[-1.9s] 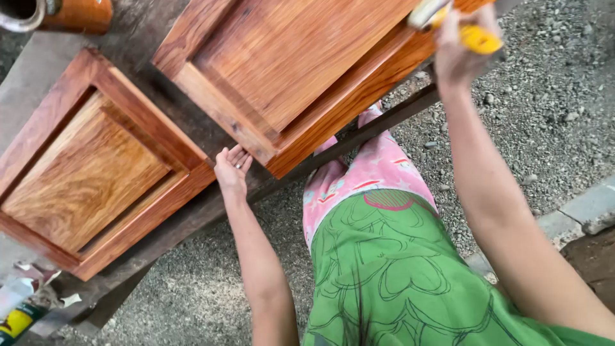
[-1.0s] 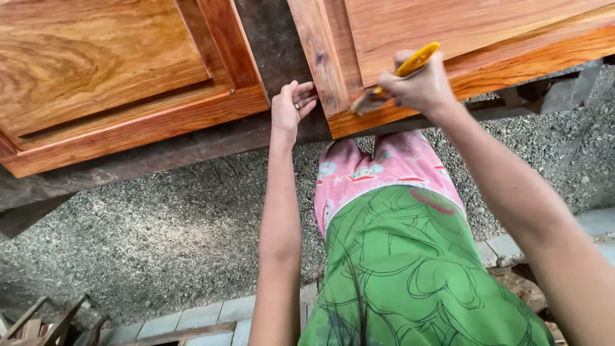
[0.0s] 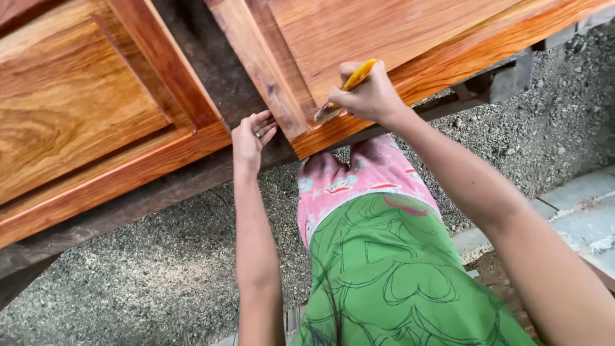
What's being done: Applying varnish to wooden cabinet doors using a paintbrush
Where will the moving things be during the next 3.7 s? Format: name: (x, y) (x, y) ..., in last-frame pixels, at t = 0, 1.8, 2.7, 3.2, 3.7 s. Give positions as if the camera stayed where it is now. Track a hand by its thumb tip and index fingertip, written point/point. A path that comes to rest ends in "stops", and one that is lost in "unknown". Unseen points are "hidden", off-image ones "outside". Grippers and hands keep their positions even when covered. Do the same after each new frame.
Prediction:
yellow-handled paintbrush: (346, 90) (537, 57) (425, 103) (435, 85) hidden
left hand: (253, 117)/(269, 112) (290, 141)/(280, 127) (274, 145)/(273, 127) (274, 143)/(272, 127) (277, 159)/(268, 150)
right hand: (335, 92)/(356, 92) (530, 35)/(551, 54) (412, 101)/(414, 104) (424, 75)/(432, 86) unknown

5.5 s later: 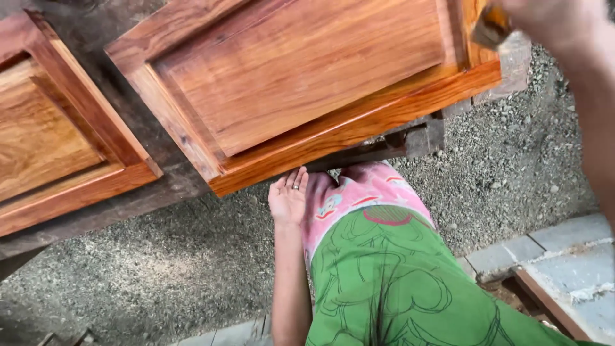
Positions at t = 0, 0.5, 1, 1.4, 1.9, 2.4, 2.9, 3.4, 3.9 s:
yellow-handled paintbrush: hidden hidden hidden (445, 46) (461, 18) outside (492, 29) (503, 68) (523, 15)
left hand: (284, 181)/(289, 173) (273, 183)/(277, 177) stops

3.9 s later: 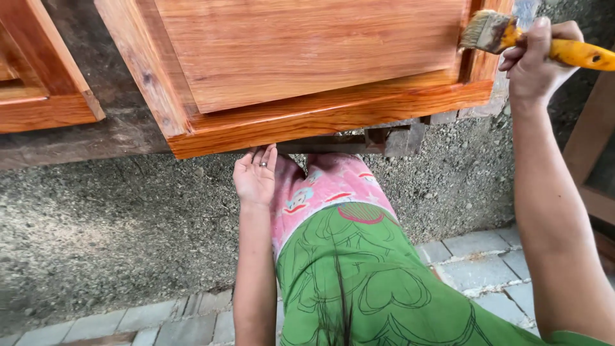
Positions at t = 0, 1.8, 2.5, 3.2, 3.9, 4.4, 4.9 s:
yellow-handled paintbrush: (533, 44) hidden outside outside (486, 66) (504, 58) outside
left hand: (250, 156)/(255, 149) (247, 157)/(250, 150) (171, 166)/(176, 159) (167, 165)/(171, 156) (154, 157)/(166, 150) (97, 134)/(114, 127) outside

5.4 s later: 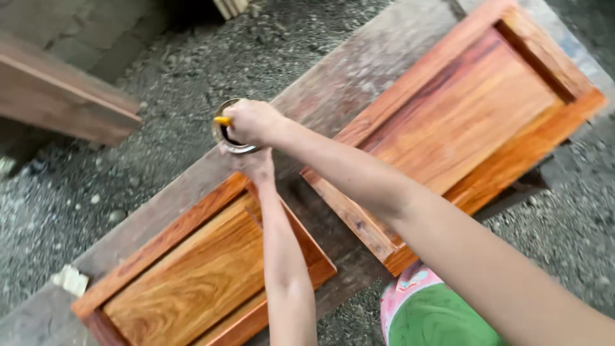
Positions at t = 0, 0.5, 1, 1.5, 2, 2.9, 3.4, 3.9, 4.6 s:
yellow-handled paintbrush: (226, 122) (238, 121) (253, 93) (241, 112) (264, 117) (267, 98) (302, 128) (333, 154) (376, 237)
left hand: (269, 134)/(231, 135) (281, 125)/(244, 127) (278, 129)/(226, 135) (279, 127)/(228, 131) (281, 130)/(228, 135) (281, 126)/(228, 134) (287, 136)/(226, 141) (382, 280)/(370, 282) (410, 274)/(403, 267)
right hand: (228, 126)/(230, 122) (242, 127)/(247, 122) (252, 95)/(252, 93) (243, 121)/(236, 120) (269, 124)/(274, 124) (262, 98)/(267, 99) unknown

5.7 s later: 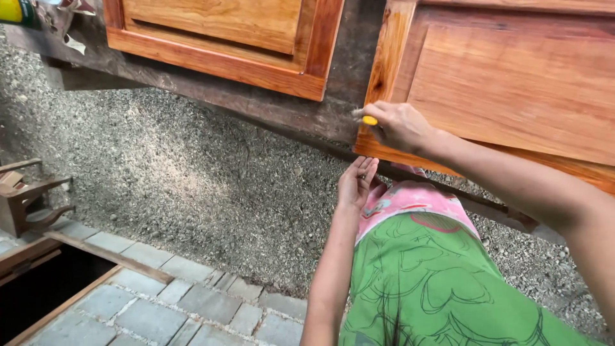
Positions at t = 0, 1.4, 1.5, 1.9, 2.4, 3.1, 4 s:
yellow-handled paintbrush: (366, 118) (383, 108) (377, 144) (386, 143) (392, 94) (385, 46) (398, 30)
left hand: (366, 172)/(366, 157) (365, 173)/(365, 157) (365, 172)/(365, 158) (367, 174)/(366, 157) (367, 174)/(366, 157) (354, 167)/(364, 154) (352, 167)/(364, 158)
right hand: (367, 131)/(364, 125) (391, 120)/(374, 116) (388, 155)/(368, 148) (388, 161)/(379, 152) (393, 100)/(389, 95) (392, 63)/(374, 47) (398, 59)/(386, 43)

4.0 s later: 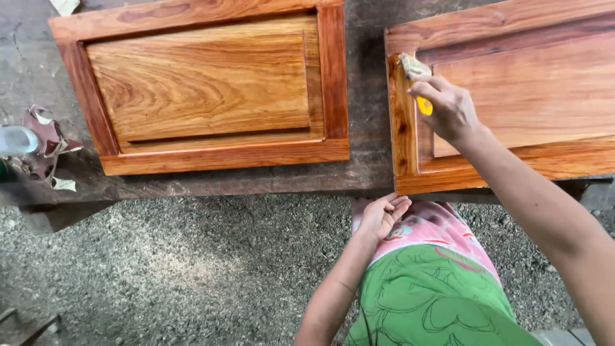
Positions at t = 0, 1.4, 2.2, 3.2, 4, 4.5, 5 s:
yellow-handled paintbrush: (418, 84) (451, 87) (440, 166) (432, 148) (432, 124) (408, 162) (407, 126)
right hand: (422, 106)/(413, 98) (445, 80)/(450, 86) (433, 158)/(438, 161) (425, 149)/(437, 149) (419, 123)/(430, 128) (415, 162)/(410, 151) unknown

